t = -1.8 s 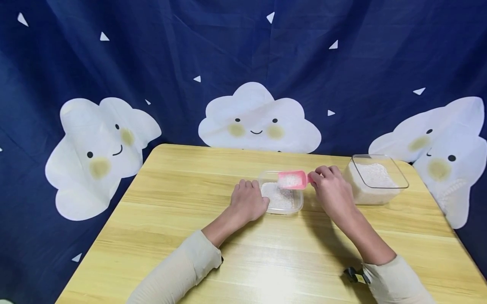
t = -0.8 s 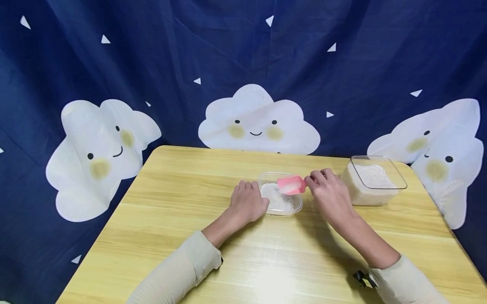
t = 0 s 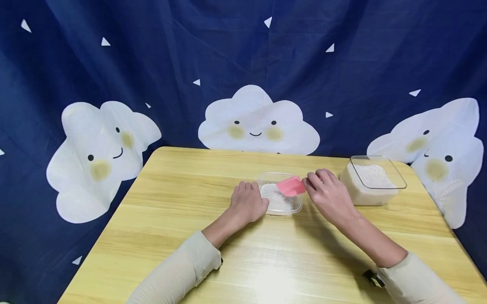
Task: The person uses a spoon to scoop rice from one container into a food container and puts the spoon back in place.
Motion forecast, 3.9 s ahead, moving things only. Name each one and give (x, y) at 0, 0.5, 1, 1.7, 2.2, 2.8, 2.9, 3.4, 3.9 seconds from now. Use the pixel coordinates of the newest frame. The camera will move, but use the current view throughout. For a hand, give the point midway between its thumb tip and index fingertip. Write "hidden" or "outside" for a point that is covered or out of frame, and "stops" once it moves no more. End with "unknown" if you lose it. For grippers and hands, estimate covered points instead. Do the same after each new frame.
pink plastic scoop: (292, 187) (297, 185) (305, 182) (322, 173) (337, 166) (354, 159) (357, 159) (371, 160) (380, 164)
right hand: (310, 181) (318, 180) (322, 182) (340, 177) (356, 173) (373, 167) (376, 167) (390, 168) (402, 171)

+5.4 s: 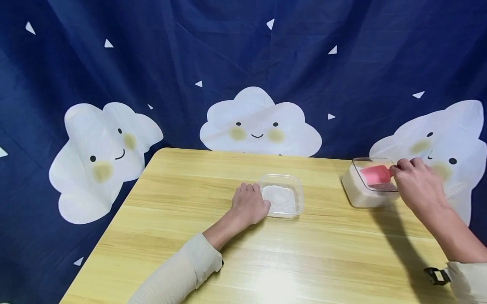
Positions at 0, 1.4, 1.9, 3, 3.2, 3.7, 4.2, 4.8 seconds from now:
pink plastic scoop: (377, 175) (378, 179) (380, 179) (385, 176) (385, 174) (380, 172) (364, 174) (342, 178)
right hand: (400, 175) (395, 183) (401, 183) (408, 181) (408, 180) (401, 178) (383, 179) (358, 182)

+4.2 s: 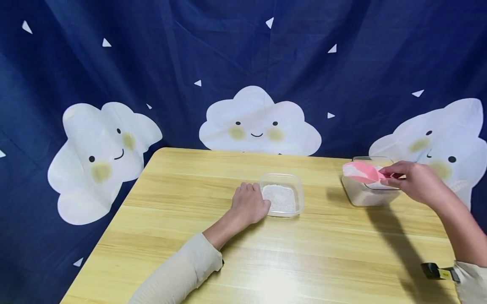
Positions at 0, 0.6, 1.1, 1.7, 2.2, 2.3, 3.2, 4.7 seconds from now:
pink plastic scoop: (364, 173) (342, 177) (328, 176) (312, 178) (301, 182) (299, 183) (296, 182) (305, 179)
right hand: (383, 178) (358, 181) (345, 180) (327, 181) (315, 183) (314, 184) (311, 180) (323, 176)

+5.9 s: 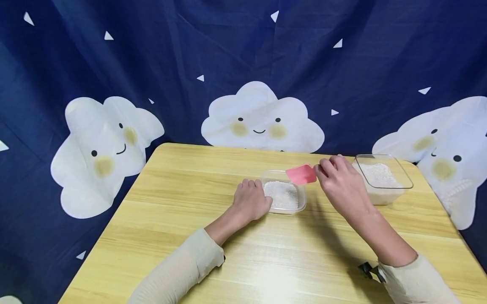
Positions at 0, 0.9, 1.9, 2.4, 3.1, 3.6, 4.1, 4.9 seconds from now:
pink plastic scoop: (302, 175) (330, 165) (375, 159) (384, 161) (393, 165) (390, 167) (385, 169) (380, 173)
right hand: (322, 166) (355, 164) (400, 165) (408, 166) (423, 168) (417, 164) (408, 164) (401, 169)

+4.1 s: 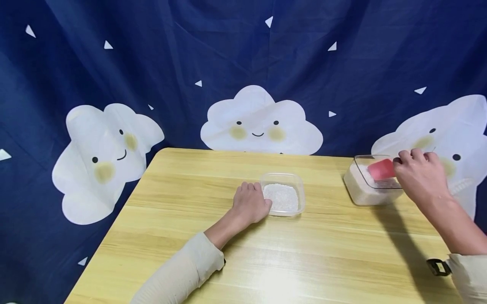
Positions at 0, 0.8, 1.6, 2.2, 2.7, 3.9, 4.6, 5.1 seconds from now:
right hand: (405, 164) (399, 169) (397, 177) (395, 177) (399, 179) (406, 180) (407, 179) (403, 176)

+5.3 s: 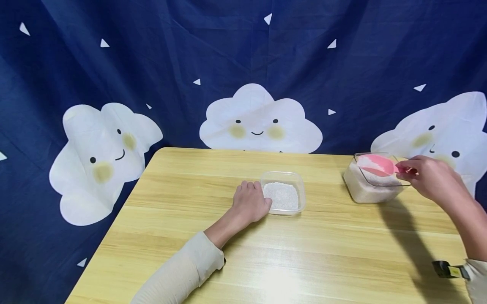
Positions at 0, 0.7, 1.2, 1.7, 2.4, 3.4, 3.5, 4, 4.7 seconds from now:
pink plastic scoop: (378, 165) (365, 163) (353, 165) (339, 167) (320, 171) (300, 180) stops
right hand: (399, 173) (384, 171) (371, 173) (356, 175) (337, 178) (318, 184) (317, 183) (318, 181) (320, 176)

